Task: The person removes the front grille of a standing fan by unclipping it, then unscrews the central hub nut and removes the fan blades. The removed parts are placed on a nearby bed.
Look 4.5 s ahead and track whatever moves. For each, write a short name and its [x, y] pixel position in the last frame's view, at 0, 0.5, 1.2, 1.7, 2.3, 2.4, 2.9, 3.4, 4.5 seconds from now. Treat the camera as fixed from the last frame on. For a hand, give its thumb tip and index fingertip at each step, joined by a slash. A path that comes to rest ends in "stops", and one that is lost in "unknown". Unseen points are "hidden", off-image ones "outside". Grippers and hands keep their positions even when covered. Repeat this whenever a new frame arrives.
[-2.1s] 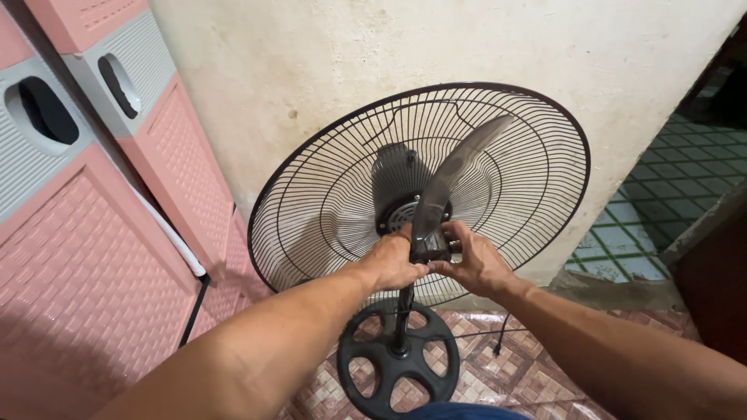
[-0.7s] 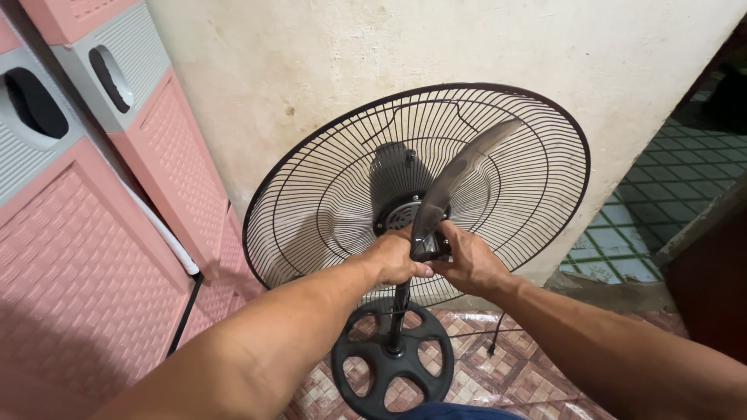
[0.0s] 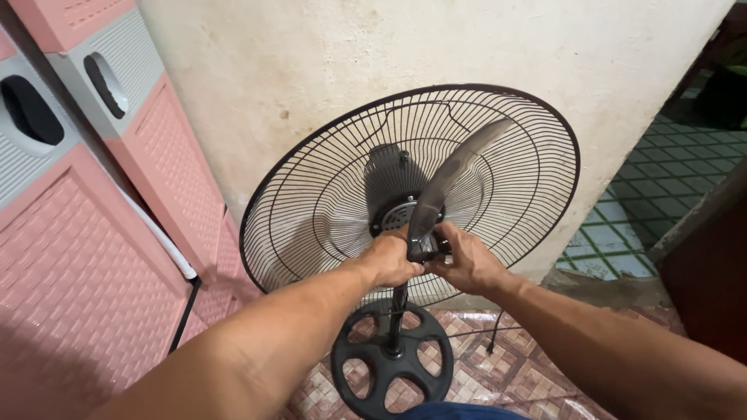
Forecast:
translucent grey three-blade fan propeller: [424, 241] [426, 244] [428, 247] [419, 255] [419, 253] [419, 253] [425, 255] [426, 255] [420, 256]
left hand: [423, 270]/[413, 234] [418, 270]/[419, 231] [410, 263]/[409, 232] [412, 239]/[411, 249] [420, 239]/[423, 249] [420, 231]/[424, 246] [422, 228]/[429, 241] [419, 228]/[423, 245] [431, 230]/[432, 239]
right hand: [428, 265]/[433, 235] [431, 264]/[438, 233] [427, 265]/[441, 234] [440, 269]/[463, 247] [436, 222]/[403, 239] [434, 224]/[403, 234] [444, 235]/[408, 247] [443, 238]/[408, 246] [431, 228]/[409, 239]

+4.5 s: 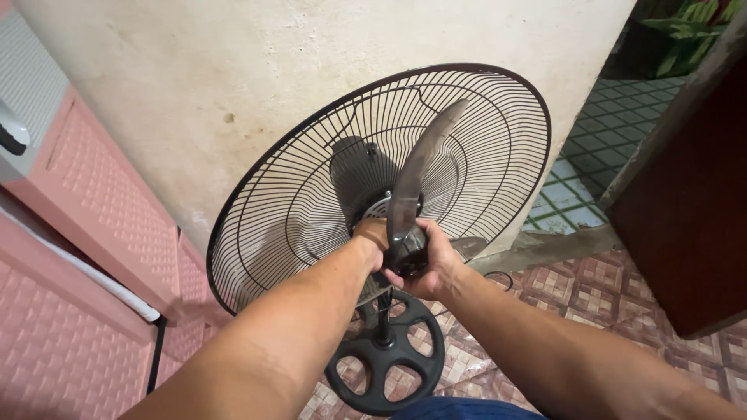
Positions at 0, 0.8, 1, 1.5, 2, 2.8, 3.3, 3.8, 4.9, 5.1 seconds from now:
translucent grey three-blade fan propeller: [406, 249] [405, 248] [404, 248] [405, 249] [405, 248] [406, 248] [404, 251] [407, 253] [474, 271] [477, 269]
left hand: [412, 219]/[414, 228] [411, 224]/[412, 237] [414, 229]/[415, 237] [415, 233]/[414, 240] [414, 230]/[414, 236] [397, 236]/[398, 231] [394, 237]/[398, 235] [403, 232]/[403, 235] [427, 248]/[427, 254] [443, 254]/[441, 268]
right hand: [415, 218]/[394, 233] [423, 214]/[390, 234] [421, 214]/[388, 233] [417, 216]/[395, 234] [420, 213]/[391, 233] [417, 216]/[396, 234] [417, 217]/[395, 239] [426, 223]/[397, 239] [490, 233]/[461, 257] [493, 229]/[463, 255]

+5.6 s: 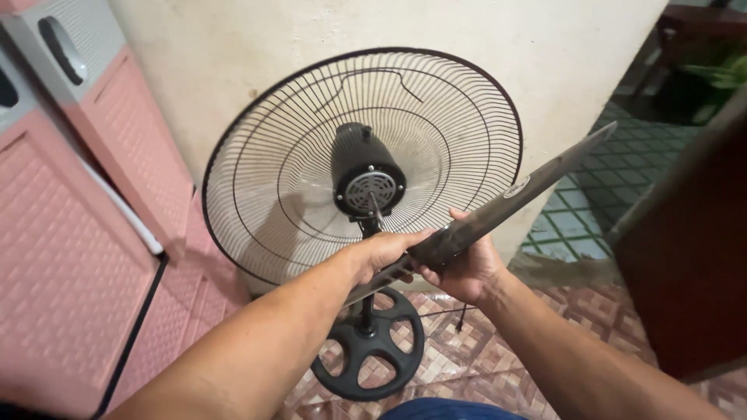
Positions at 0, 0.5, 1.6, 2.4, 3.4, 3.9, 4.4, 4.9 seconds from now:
translucent grey three-blade fan propeller: [441, 249] [456, 262] [281, 346] [228, 323] [160, 342] outside outside outside
left hand: [432, 227]/[433, 262] [439, 249]/[439, 284] [261, 355]/[263, 357] [215, 345]/[215, 335] [162, 364]/[155, 344] outside outside outside
right hand: [457, 208]/[426, 231] [466, 224]/[429, 255] [290, 288]/[242, 357] [277, 277]/[227, 313] [201, 345]/[199, 330] outside outside outside

